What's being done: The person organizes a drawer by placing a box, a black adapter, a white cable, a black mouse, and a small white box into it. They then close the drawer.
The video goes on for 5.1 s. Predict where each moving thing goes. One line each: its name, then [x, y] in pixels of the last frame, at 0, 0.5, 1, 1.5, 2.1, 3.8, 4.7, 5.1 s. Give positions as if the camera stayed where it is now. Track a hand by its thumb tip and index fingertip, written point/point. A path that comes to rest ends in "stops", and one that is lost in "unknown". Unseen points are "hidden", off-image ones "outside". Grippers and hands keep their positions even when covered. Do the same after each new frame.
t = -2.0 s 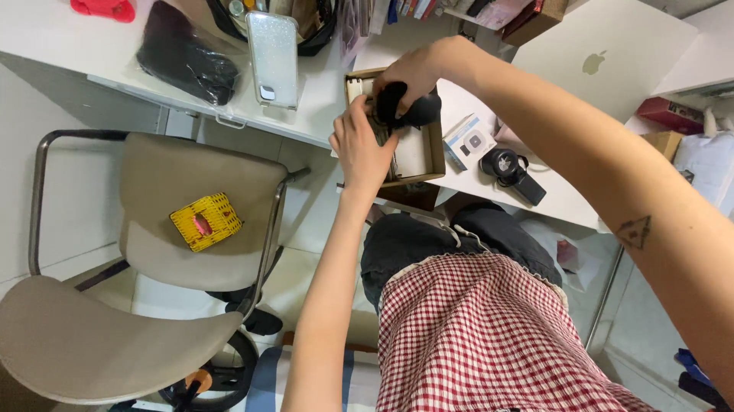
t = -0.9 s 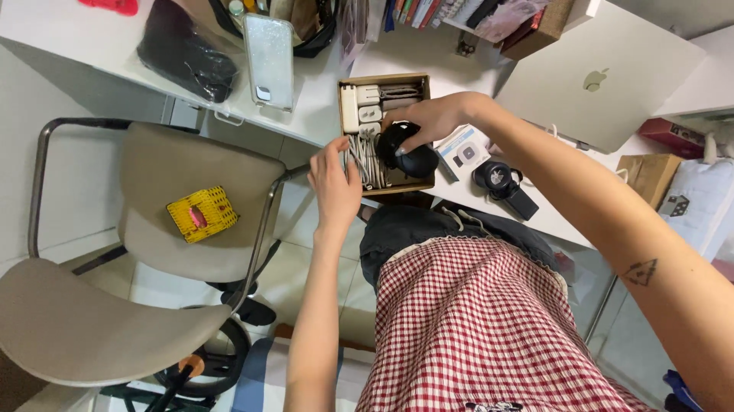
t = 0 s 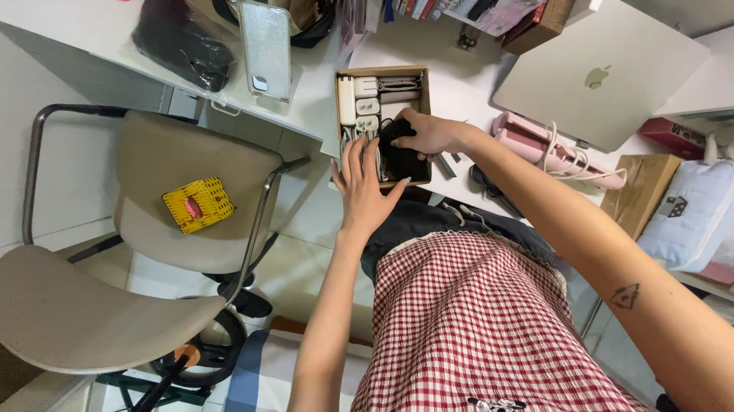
clear packet with round metal item: [468, 39] [468, 39] [468, 39] [468, 39] [468, 39] [462, 51] [429, 147] [421, 155]
left hand: [404, 179]/[379, 141] [405, 189]/[379, 142] [398, 178]/[384, 135] [412, 176]/[412, 141] [414, 173]/[416, 142] [391, 229]/[384, 208] [413, 194]/[413, 150] [422, 189]/[404, 134]
right hand: [399, 143]/[398, 125] [410, 149]/[407, 123] [412, 179]/[414, 129] [483, 129]/[480, 98] [547, 228]/[549, 217] [467, 67]/[472, 70] [434, 155]/[439, 135] [425, 156]/[427, 150]

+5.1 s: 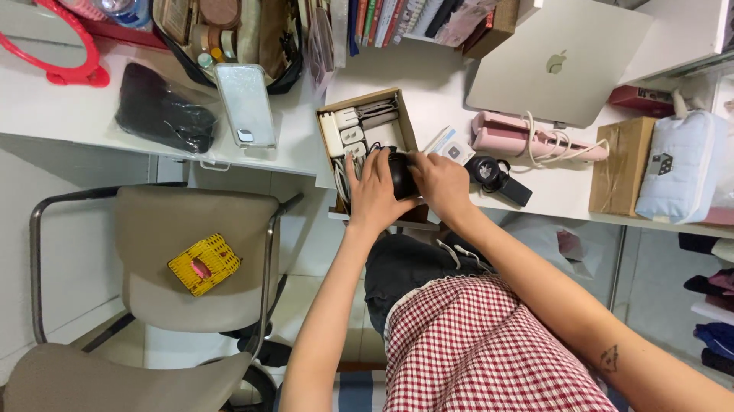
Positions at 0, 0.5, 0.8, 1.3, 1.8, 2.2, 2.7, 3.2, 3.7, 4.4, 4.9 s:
small white and blue box: [450, 148] [450, 148] [436, 158] [435, 148] [379, 120] [376, 127] [370, 136] [317, 188] [309, 216] [297, 204] [321, 176]
black folding handheld fan: [498, 180] [498, 180] [498, 180] [498, 180] [498, 180] [498, 180] [498, 180] [484, 181] [490, 153] [367, 139] [401, 136]
left hand: [421, 199]/[392, 151] [416, 202]/[405, 152] [428, 201]/[415, 151] [428, 193]/[411, 152] [429, 191]/[411, 170] [392, 178]/[361, 162] [368, 143]/[341, 139] [320, 189]/[300, 192] [308, 214]/[292, 221] [294, 203]/[281, 206] [317, 179]/[285, 173]
right hand: [416, 167]/[417, 160] [426, 178]/[420, 164] [441, 183]/[446, 131] [440, 176]/[446, 125] [401, 152]/[375, 94] [396, 154]/[374, 106] [470, 146]/[469, 112] [486, 205]/[496, 171] [482, 164]/[481, 145] [361, 133]/[368, 142] [404, 132]/[401, 139]

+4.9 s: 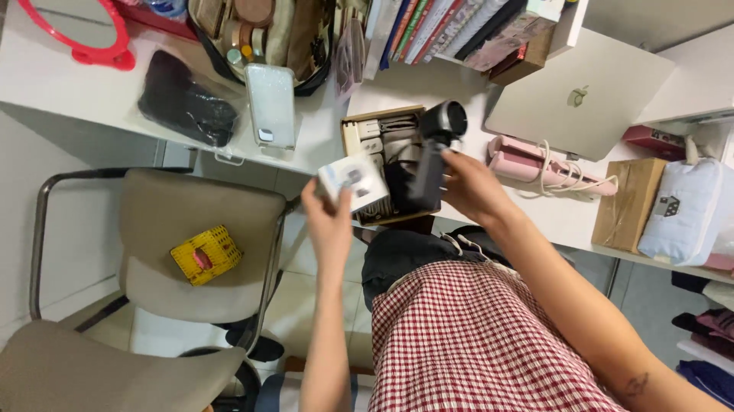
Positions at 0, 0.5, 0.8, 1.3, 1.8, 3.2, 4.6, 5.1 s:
small white and blue box: [353, 182] [463, 147] [459, 131] [496, 137] stops
black folding handheld fan: [435, 152] [554, 164] [562, 169] [558, 213] [534, 195] [402, 146] [408, 148] [403, 142]
left hand: [352, 186]/[318, 175] [459, 147]/[447, 119] [447, 132]/[442, 110] [517, 218]/[544, 180] [522, 207]/[494, 177] [413, 178]/[378, 155] [395, 166]/[371, 137] [368, 176]/[370, 164]
right hand: [440, 148]/[435, 155] [567, 164]/[525, 179] [570, 168]/[542, 191] [563, 232]/[543, 218] [554, 156]/[533, 168] [430, 137]/[424, 120] [429, 162]/[423, 123] [430, 147]/[417, 112]

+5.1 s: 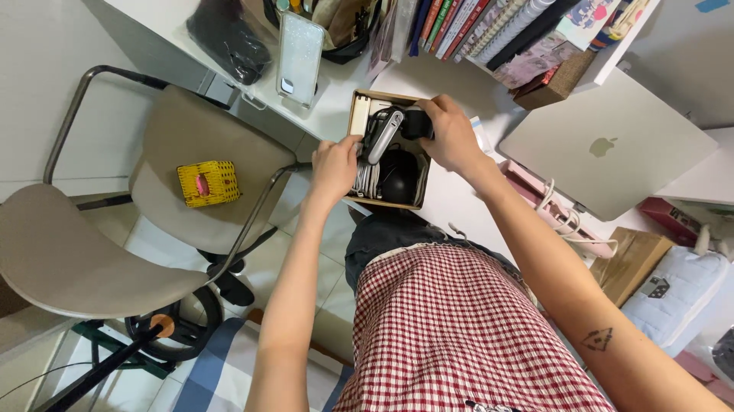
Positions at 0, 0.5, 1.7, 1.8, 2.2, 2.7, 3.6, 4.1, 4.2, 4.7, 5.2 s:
black wired mouse: [398, 177] [398, 177] [398, 177] [398, 177] [397, 183] [401, 181] [403, 190] [402, 182] [402, 182] [402, 182] [412, 183]
clear packet with round metal item: [422, 179] [422, 179] hidden hidden hidden hidden hidden [424, 167] [423, 166] [429, 177] [469, 205]
left hand: [353, 149]/[361, 140] [378, 139]/[372, 129] [388, 168]/[385, 142] [387, 167]/[386, 141] [388, 168]/[395, 153] [389, 172]/[393, 148] [384, 172]/[392, 147] [386, 166]/[391, 144] [385, 164]/[390, 142] [390, 163]/[392, 135] [417, 184]/[421, 152]
right hand: [423, 144]/[421, 106] [423, 145]/[422, 112] [420, 156]/[418, 117] [410, 169]/[412, 147] [405, 196]/[391, 181] [400, 196]/[393, 187] [411, 179]/[400, 184] [423, 168]/[431, 157] [421, 169]/[428, 159] [443, 170]/[442, 160] [482, 189]/[472, 182]

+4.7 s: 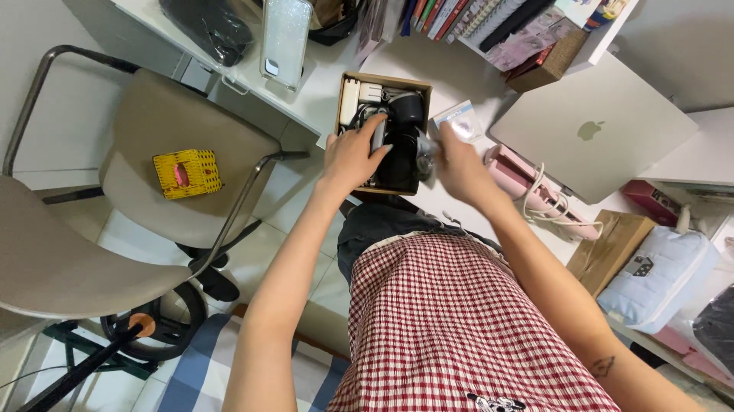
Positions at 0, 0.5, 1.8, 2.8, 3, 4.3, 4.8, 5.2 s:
black folding handheld fan: [392, 118] [393, 116] [395, 113] [399, 114] [398, 116] [388, 105] [424, 115] [402, 113]
clear packet with round metal item: [427, 158] [464, 187] hidden [455, 200] stops
left hand: [383, 146]/[384, 117] [411, 168]/[415, 135] [379, 140]/[367, 117] [379, 140]/[376, 106] [379, 140]/[378, 104] [385, 119]/[368, 102] [400, 153]/[396, 123] [406, 179]/[397, 151]
right hand: [437, 153]/[436, 143] [475, 172]/[465, 166] [380, 175]/[390, 139] [375, 181]/[388, 141] [373, 180]/[388, 144] [406, 161]/[409, 133] [406, 122]/[415, 84] [392, 116]/[399, 79]

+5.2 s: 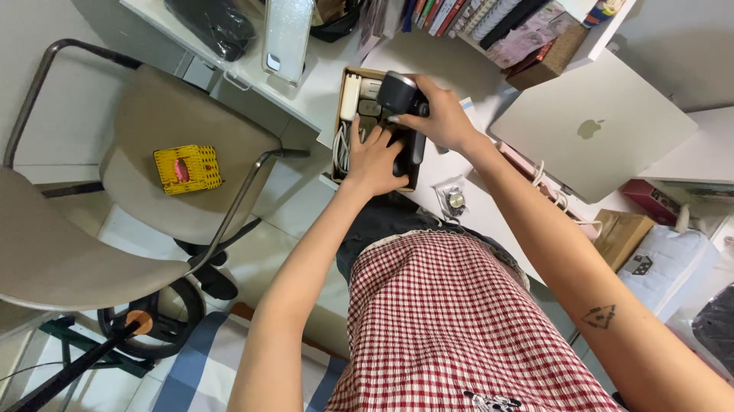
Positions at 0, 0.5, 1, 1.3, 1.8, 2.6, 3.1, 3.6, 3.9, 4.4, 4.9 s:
black wired mouse: [397, 160] [397, 163] [391, 167] [388, 167] [381, 170] stops
black folding handheld fan: [407, 112] [403, 127] [403, 132] [403, 134] [411, 134] stops
clear packet with round metal item: [453, 199] [453, 199] [453, 199] [453, 199] [453, 199] [453, 199] [450, 203] [449, 200] [458, 178] [377, 121] [386, 128]
left hand: [408, 179]/[399, 152] [399, 180]/[395, 145] [393, 184]/[388, 139] [393, 187]/[385, 143] [416, 180]/[405, 118] [411, 122]/[415, 120] [428, 119]/[419, 114] [409, 173]/[405, 159] [342, 164]/[328, 139] [321, 157]/[311, 134] [329, 147]/[325, 125]
right hand: [395, 117]/[403, 80] [399, 137]/[406, 105] [402, 138]/[404, 97] [408, 142]/[403, 106] [423, 161]/[435, 110] [478, 199]/[480, 186] [447, 213]/[466, 187] [447, 207]/[459, 195] [461, 180]/[472, 167] [392, 120]/[405, 123] [403, 126]/[416, 132]

